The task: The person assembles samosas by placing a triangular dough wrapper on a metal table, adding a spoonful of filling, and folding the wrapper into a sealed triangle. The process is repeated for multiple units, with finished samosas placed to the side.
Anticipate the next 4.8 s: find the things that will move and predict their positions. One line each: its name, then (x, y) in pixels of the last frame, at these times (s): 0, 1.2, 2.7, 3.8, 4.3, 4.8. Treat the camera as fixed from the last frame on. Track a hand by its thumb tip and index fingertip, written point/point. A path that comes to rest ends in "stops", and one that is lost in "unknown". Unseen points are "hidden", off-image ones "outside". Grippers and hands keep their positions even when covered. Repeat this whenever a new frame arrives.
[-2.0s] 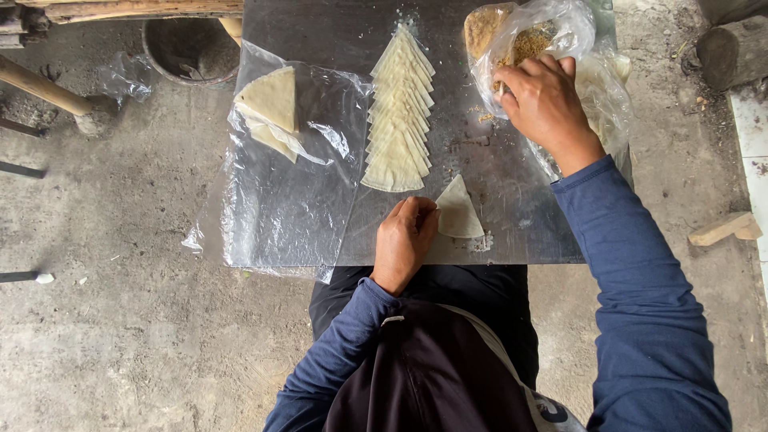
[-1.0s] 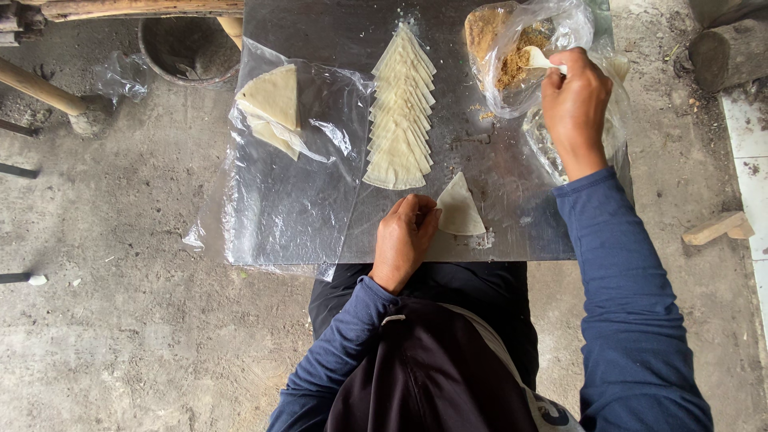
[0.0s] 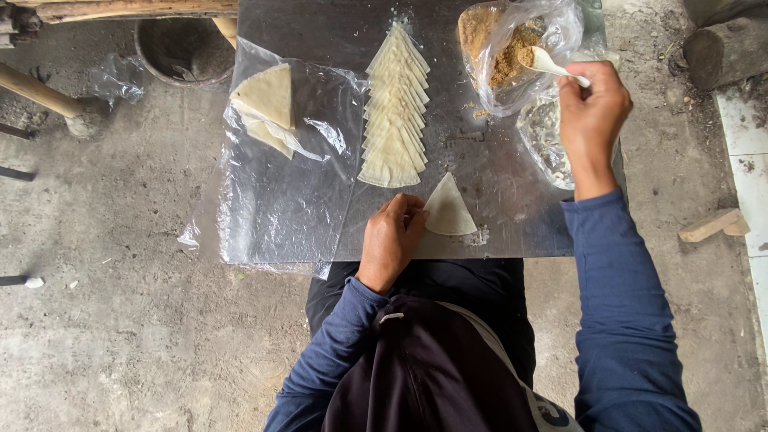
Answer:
white plastic spoon: (552, 66) (462, 213) (529, 64) stops
left hand: (425, 214)/(418, 203) (422, 214)/(415, 204) (438, 218)/(439, 206) (438, 221)/(438, 208) (439, 234)/(442, 218) (438, 226)/(440, 212)
right hand: (565, 77)/(570, 70) (498, 225)/(496, 221) (490, 219)/(489, 203) (454, 226)/(454, 210) (454, 238)/(448, 221) (452, 230)/(450, 216)

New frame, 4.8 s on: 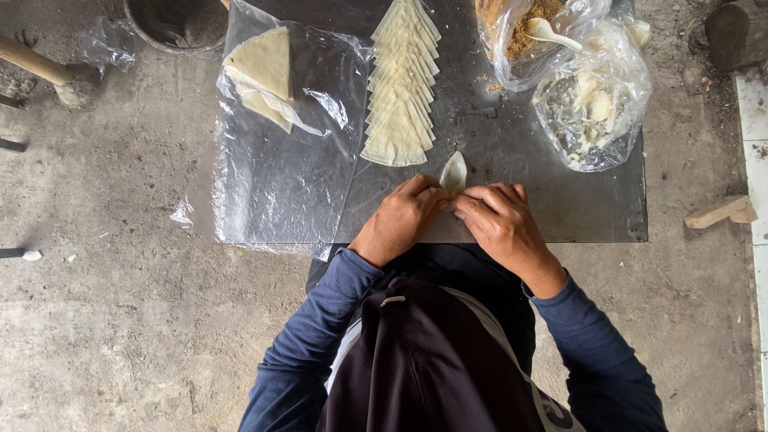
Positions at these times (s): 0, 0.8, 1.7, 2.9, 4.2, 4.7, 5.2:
triangular dough wrapper: (454, 181) (455, 179) (455, 171) (453, 173) (451, 191) (447, 171) (441, 202)
left hand: (444, 211)/(446, 196) (445, 188)/(444, 179) (446, 187)/(442, 178) (444, 176)/(440, 167) (434, 200)/(441, 181) (416, 190)/(417, 164) (371, 162)/(361, 147)
right hand: (458, 216)/(456, 200) (459, 199)/(458, 188) (457, 193)/(458, 186) (457, 182)/(460, 171) (461, 197)/(461, 183) (444, 188)/(453, 146) (445, 216)/(449, 205)

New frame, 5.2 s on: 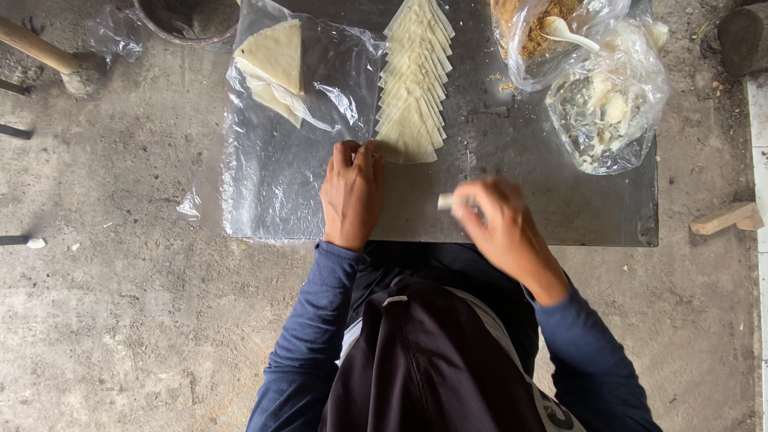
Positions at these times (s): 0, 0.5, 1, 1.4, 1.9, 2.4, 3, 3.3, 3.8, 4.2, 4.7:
white plastic spoon: (566, 35) (566, 35) (566, 35) (566, 35) (566, 35) (566, 35) (562, 36) (558, 30) (559, 38) (573, 35) (497, 170)
triangular dough wrapper: (404, 142) (400, 139) (399, 136) (404, 133) (484, 113) (462, 170) (460, 181) stops
left hand: (379, 159)/(369, 144) (381, 149)/(374, 145) (396, 134)/(385, 118) (400, 135)/(393, 122) (403, 140)/(400, 132) (442, 177)/(433, 163) (433, 184)/(427, 167) stops
right hand: (452, 215)/(457, 204) (441, 230)/(443, 228) (427, 240)/(431, 226) (415, 143)/(421, 133) (498, 98)/(497, 94) (458, 201)/(453, 189) (580, 63)/(588, 54) (580, 45)/(581, 43) (583, 44)/(580, 48) (603, 42)/(596, 44) (532, 175)/(526, 172)

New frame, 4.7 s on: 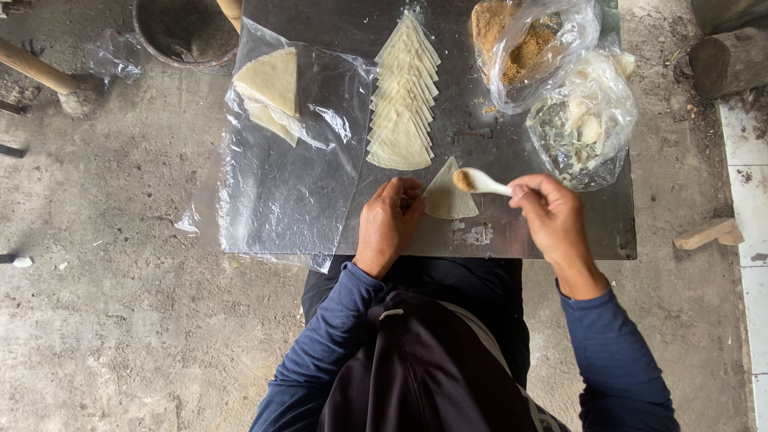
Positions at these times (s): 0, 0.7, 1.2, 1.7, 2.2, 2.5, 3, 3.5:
white plastic spoon: (484, 184) (474, 194) (473, 191) (467, 193) (476, 192) (528, 144) (518, 60) (518, 60)
left hand: (424, 199)/(416, 185) (425, 199)/(417, 186) (426, 198)/(417, 185) (426, 198)/(416, 185) (424, 198)/(416, 185) (425, 200)/(418, 187) (434, 201)/(435, 184) (433, 212)/(429, 188)
right hand: (518, 188)/(512, 185) (507, 194)/(502, 191) (505, 193)/(501, 190) (496, 200)/(492, 194) (503, 199)/(505, 196) (569, 155)/(567, 156) (523, 142)/(528, 122) (471, 215)/(470, 208)

